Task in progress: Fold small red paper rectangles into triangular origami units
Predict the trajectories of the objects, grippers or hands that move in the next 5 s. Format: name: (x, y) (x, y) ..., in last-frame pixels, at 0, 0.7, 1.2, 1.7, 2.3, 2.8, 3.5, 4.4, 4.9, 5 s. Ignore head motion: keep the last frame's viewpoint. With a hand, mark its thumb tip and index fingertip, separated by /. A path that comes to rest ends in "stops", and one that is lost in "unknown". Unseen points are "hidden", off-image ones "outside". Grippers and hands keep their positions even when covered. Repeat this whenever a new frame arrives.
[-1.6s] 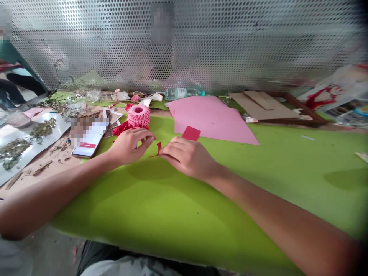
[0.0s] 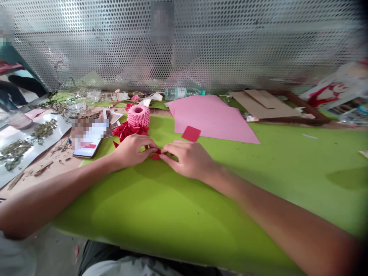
small folded red paper: (156, 155) (159, 154) (159, 154) (159, 153) (160, 150) (160, 149) (159, 149) (160, 146) stops
left hand: (154, 149)/(156, 151) (154, 154)/(160, 151) (157, 151)/(158, 151) (155, 149)/(158, 151) (158, 147)/(159, 149) (155, 144)/(158, 147) (155, 145)/(157, 147) (155, 143)/(156, 145) (155, 137)/(151, 148) (156, 142)/(156, 146)
right hand: (161, 156)/(163, 157) (164, 152)/(165, 153) (163, 154)/(165, 155) (163, 154)/(164, 155) (163, 149)/(163, 149) (163, 148)/(166, 150) (163, 147)/(168, 151) (161, 151)/(165, 157) (164, 148)/(164, 149) (165, 148)/(164, 148)

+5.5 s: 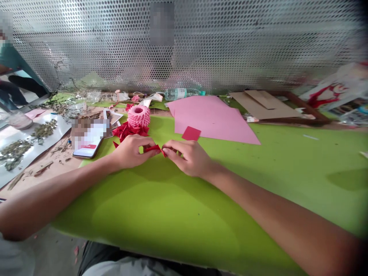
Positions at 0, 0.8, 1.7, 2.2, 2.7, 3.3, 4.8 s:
left hand: (158, 151)/(153, 152) (154, 157)/(160, 153) (154, 158)/(158, 157) (154, 159)/(161, 156) (154, 158)/(162, 155) (154, 158)/(160, 157) (158, 158)/(160, 155)
right hand: (164, 151)/(163, 154) (170, 153)/(167, 155) (164, 149)/(164, 149) (162, 148)/(165, 147) (166, 150)/(167, 151) (164, 146)/(169, 147) (164, 151)/(161, 148)

